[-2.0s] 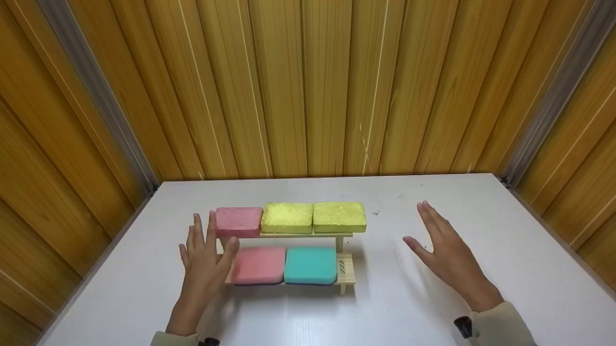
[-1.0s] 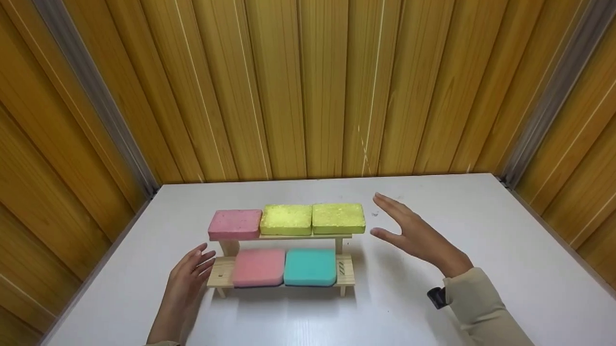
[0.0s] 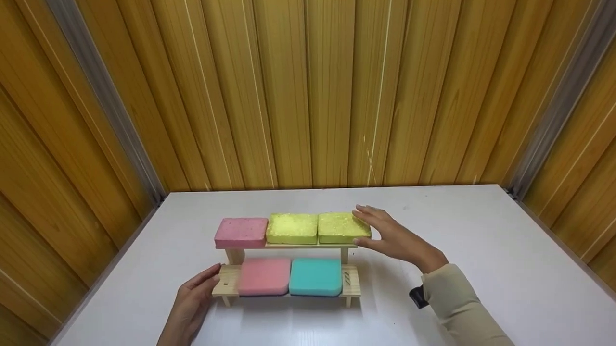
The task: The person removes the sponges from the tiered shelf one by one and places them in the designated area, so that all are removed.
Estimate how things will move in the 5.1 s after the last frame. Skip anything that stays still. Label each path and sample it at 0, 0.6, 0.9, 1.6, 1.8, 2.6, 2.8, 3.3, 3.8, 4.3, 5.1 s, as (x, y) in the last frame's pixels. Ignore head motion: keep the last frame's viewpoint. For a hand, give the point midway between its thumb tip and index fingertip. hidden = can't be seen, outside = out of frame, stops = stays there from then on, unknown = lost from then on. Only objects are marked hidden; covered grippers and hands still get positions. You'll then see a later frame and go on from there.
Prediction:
yellow sponge: (344, 227) (344, 227) (344, 228) (351, 229) (354, 229) (369, 228) (372, 227) (381, 224) (385, 230) (385, 236) (384, 245)
right hand: (359, 229) (355, 231) (356, 232) (362, 233) (365, 233) (382, 233) (385, 233) (392, 231) (397, 236) (396, 241) (395, 248)

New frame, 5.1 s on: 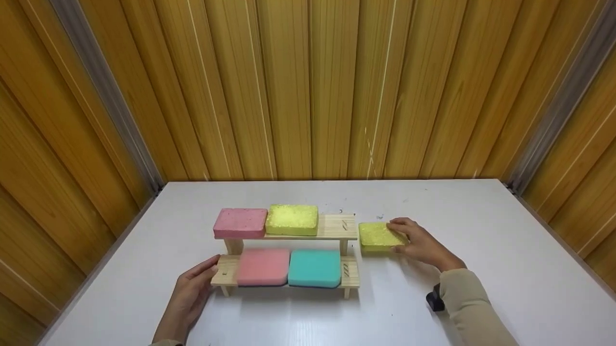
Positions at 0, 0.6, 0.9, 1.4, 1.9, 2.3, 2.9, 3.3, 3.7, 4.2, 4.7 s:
right hand: (395, 240) (391, 245) (391, 247) (390, 247) (391, 240) (391, 235) (387, 226) (380, 218) (366, 215) (347, 211) (323, 215)

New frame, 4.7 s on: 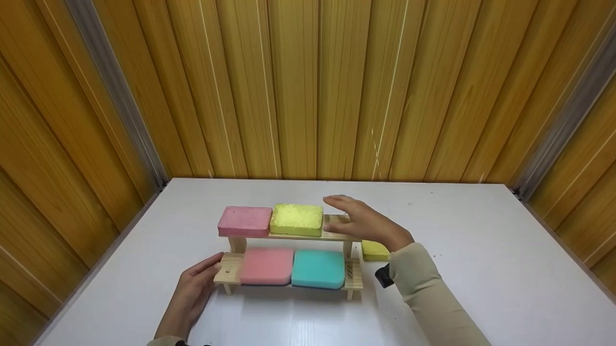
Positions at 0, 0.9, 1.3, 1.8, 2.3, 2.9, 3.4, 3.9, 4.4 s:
yellow sponge: (296, 219) (296, 219) (296, 220) (298, 221) (303, 224) (309, 226) (317, 227) (325, 227) (336, 227)
right hand: (329, 216) (306, 223) (307, 226) (311, 227) (314, 230) (321, 232) (329, 232) (337, 232) (349, 232)

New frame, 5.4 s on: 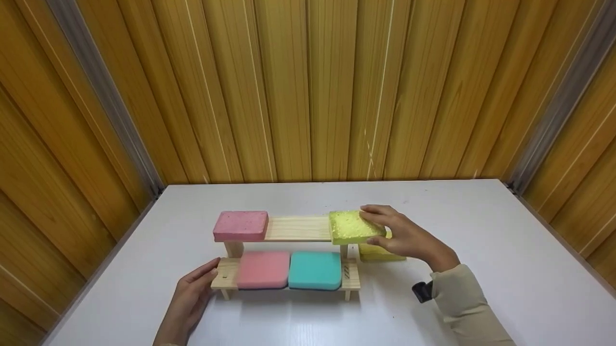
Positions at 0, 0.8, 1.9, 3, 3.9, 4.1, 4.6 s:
yellow sponge: (358, 227) (377, 226) (398, 231) (418, 235) (424, 237) (425, 238) (431, 240)
right hand: (369, 230) (387, 232) (408, 237) (428, 241) (438, 242) (440, 242) (442, 244)

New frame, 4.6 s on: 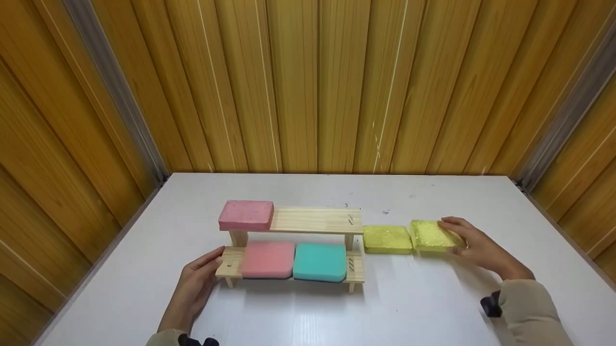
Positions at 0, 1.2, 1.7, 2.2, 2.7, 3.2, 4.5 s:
right hand: (449, 240) (447, 245) (444, 245) (444, 246) (444, 243) (441, 233) (413, 217)

